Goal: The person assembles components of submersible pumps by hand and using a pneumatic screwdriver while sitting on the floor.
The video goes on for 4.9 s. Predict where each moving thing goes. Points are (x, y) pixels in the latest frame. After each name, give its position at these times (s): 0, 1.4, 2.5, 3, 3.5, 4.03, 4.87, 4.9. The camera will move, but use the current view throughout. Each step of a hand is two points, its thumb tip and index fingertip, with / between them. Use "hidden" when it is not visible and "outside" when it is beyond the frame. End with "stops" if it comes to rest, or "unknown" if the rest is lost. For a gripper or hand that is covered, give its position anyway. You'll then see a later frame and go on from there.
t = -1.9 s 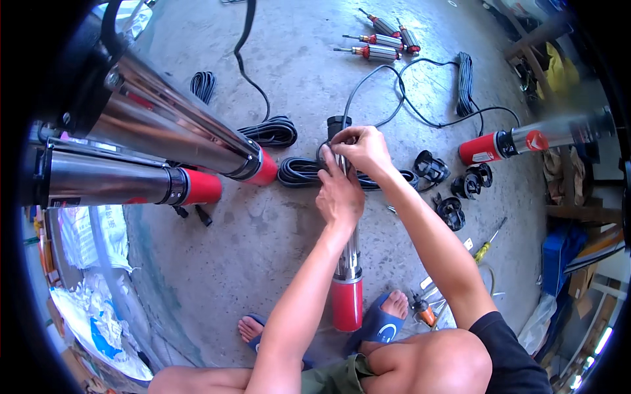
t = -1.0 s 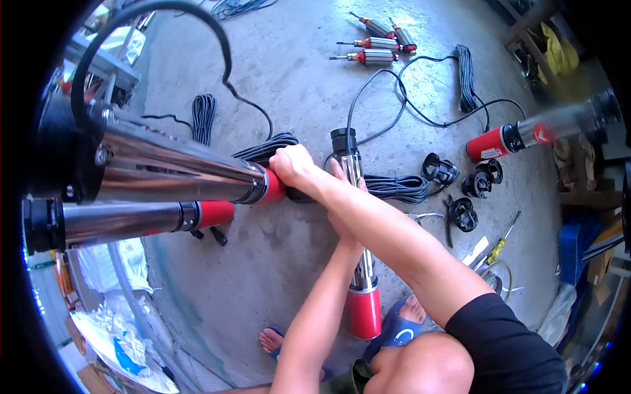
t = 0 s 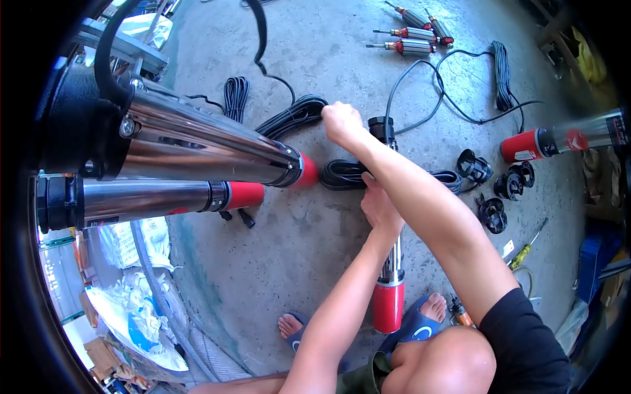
orange pneumatic screwdriver: (461, 316) hidden (456, 315) (446, 313) (555, 299) (478, 138) (457, 126) (456, 125)
left hand: (407, 188)/(378, 169) (404, 184)/(390, 173) (385, 166)/(365, 142) (384, 166)/(365, 142) (385, 168)/(366, 144) (395, 170)/(372, 146) stops
right hand: (333, 124)/(329, 120) (316, 144)/(310, 140) (467, 314)/(452, 317) (460, 302)/(448, 305) (566, 295)/(567, 282) (439, 130)/(443, 101) (429, 120)/(431, 106) (428, 121)/(431, 107)

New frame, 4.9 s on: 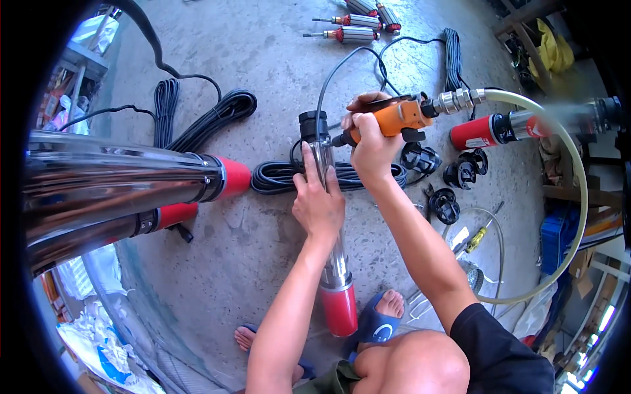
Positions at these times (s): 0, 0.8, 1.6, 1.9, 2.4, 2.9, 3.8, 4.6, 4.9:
orange pneumatic screwdriver: (392, 118) (398, 120) (396, 119) (396, 123) (394, 126) (394, 133) (389, 120) (365, 111) (367, 119)
right hand: (360, 115)/(364, 99) (365, 113)/(373, 97) (362, 115)/(369, 99) (360, 117)/(369, 100) (360, 119)/(366, 101) (358, 125)/(363, 110) (349, 115)/(355, 97) (329, 114)/(329, 105) (330, 124)/(333, 111)

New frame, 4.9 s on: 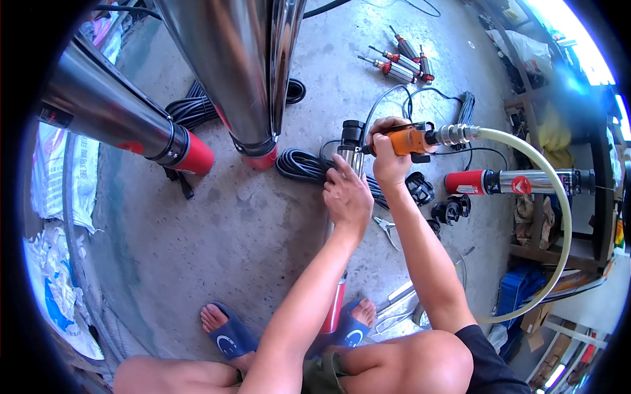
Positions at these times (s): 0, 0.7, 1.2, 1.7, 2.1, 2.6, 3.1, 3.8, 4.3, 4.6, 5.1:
orange pneumatic screwdriver: (406, 141) (408, 145) (478, 230) (518, 366) (522, 351) (521, 339) (474, 313) (414, 314) (385, 306) (388, 297) (405, 296)
small screw: hidden hidden hidden hidden hidden (458, 296) (396, 264) (340, 275) (335, 266) (343, 262) hidden
left hand: (362, 177)/(334, 157) (361, 178)/(336, 160) (364, 179)/(341, 161) (425, 324)/(425, 320) (437, 327)/(434, 327) (457, 299)/(455, 300) (391, 262)/(401, 261) (336, 268)/(340, 280) (331, 259)/(338, 271) (340, 267)/(334, 268) (353, 268)/(327, 246)
right hand: (376, 134)/(382, 126) (382, 136)/(387, 127) (458, 204)/(474, 194) (515, 354)/(529, 345) (523, 344)/(533, 334) (520, 331)/(531, 319) (464, 306)/(478, 286) (392, 308)/(401, 294) (362, 292)/(370, 282) (363, 279)/(371, 272) (377, 278)/(388, 271)

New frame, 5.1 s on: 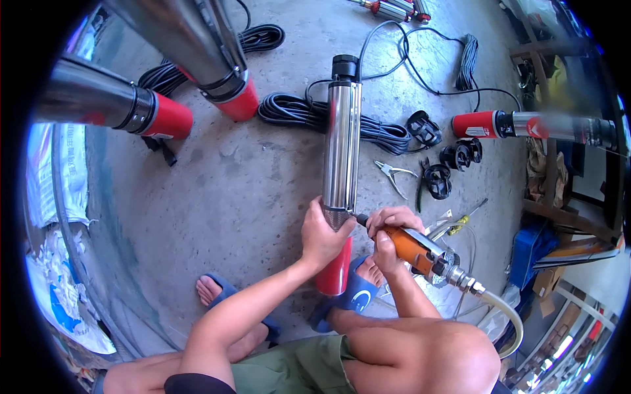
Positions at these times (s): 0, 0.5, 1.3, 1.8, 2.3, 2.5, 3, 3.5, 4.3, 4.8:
orange pneumatic screwdriver: (412, 250) (419, 240) (421, 233) (442, 251) (465, 258) (473, 254) (466, 252) (416, 243) (406, 240) (464, 259)
small screw: hidden hidden hidden hidden (255, 156) (328, 193) (367, 225) (336, 215) (330, 210) hidden
left hand: (354, 220)/(323, 197) (354, 219)/(322, 200) (353, 219)/(324, 202) (305, 187)/(281, 171) (263, 150)/(259, 152) (325, 186)/(321, 182) (361, 212)/(363, 221) (326, 217)/(335, 219) (330, 219)/(325, 221) (340, 199)/(328, 181)
right hand: (378, 230)/(390, 221) (385, 224)/(398, 213) (392, 221)/(402, 210) (410, 230)/(424, 213) (435, 240)/(446, 221) (445, 241)/(454, 220) (445, 244)/(452, 222) (385, 229)/(395, 217) (369, 220)/(381, 213) (438, 239)/(451, 224)

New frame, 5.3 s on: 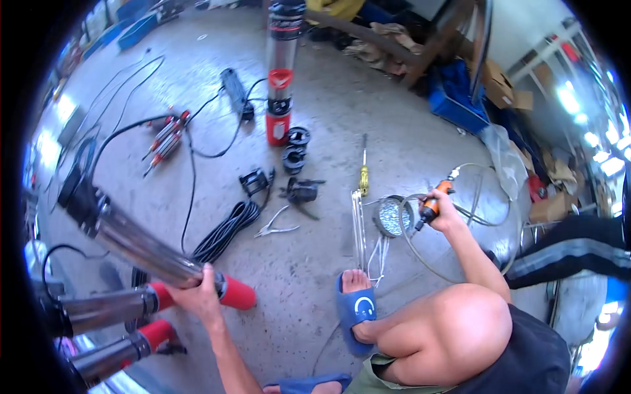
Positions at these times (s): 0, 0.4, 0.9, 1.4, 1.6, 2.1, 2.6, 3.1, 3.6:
steel submersible pump with red base: (153, 256) (142, 288) (143, 279) stops
orange pneumatic screwdriver: (436, 201) (393, 208) stops
steel submersible pump with red base and labels: (281, 79) (281, 79) (281, 79) (281, 79) (281, 79) (281, 79) (320, 67) (228, 155) (182, 218)
coiled black power cable: (225, 234) (225, 234) (225, 234) (206, 233) (206, 226) stops
black plastic pump fitting: (255, 181) (255, 181) (255, 181) (270, 174) (293, 163) (322, 89) stops
black plastic pump fitting: (302, 191) (302, 191) (302, 191) (302, 191) (326, 185) (351, 161) stops
black plastic pump fitting: (293, 160) (293, 160) (293, 160) (293, 160) (320, 143) (351, 118) stops
silver pliers: (274, 226) (274, 226) (274, 226) (274, 226) (274, 226) (326, 175) stops
left hand: (206, 265)/(173, 261) (188, 261)/(161, 266) (202, 280)/(173, 300) (230, 216)/(235, 193) (232, 213)/(216, 197) (300, 164)/(277, 157) (322, 21)/(295, 6) (287, 279)/(149, 237) (173, 382)/(151, 346)
right hand: (428, 194)/(424, 196) (389, 212)/(390, 215) (334, 195)/(343, 168) (278, 186)/(262, 172) (304, 180)/(298, 155) (323, 162)/(327, 136) (300, 139)/(301, 131) (175, 200)/(165, 190) (182, 225)/(179, 224)

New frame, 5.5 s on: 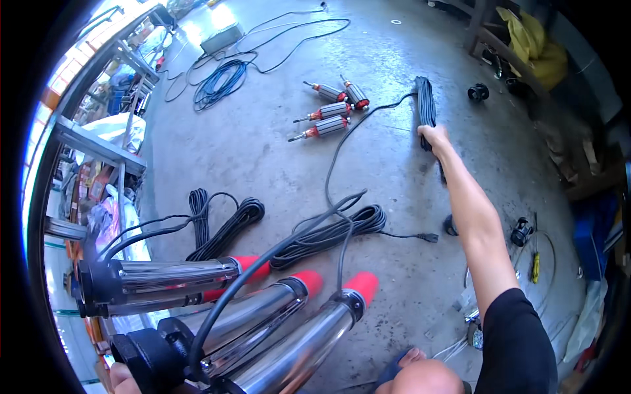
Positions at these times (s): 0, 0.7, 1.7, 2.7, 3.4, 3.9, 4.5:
steel submersible pump with red base and labels: (301, 350) (277, 375) outside outside (324, 358) (364, 388) outside
coiled black power cable: (426, 113) (329, 216) (398, 254) stops
right hand: (411, 135)/(421, 136) (309, 162)/(293, 167) (400, 280)/(405, 265) (433, 149)/(445, 146) (401, 299)/(391, 292) (391, 320)/(378, 326) (473, 301)/(480, 293)

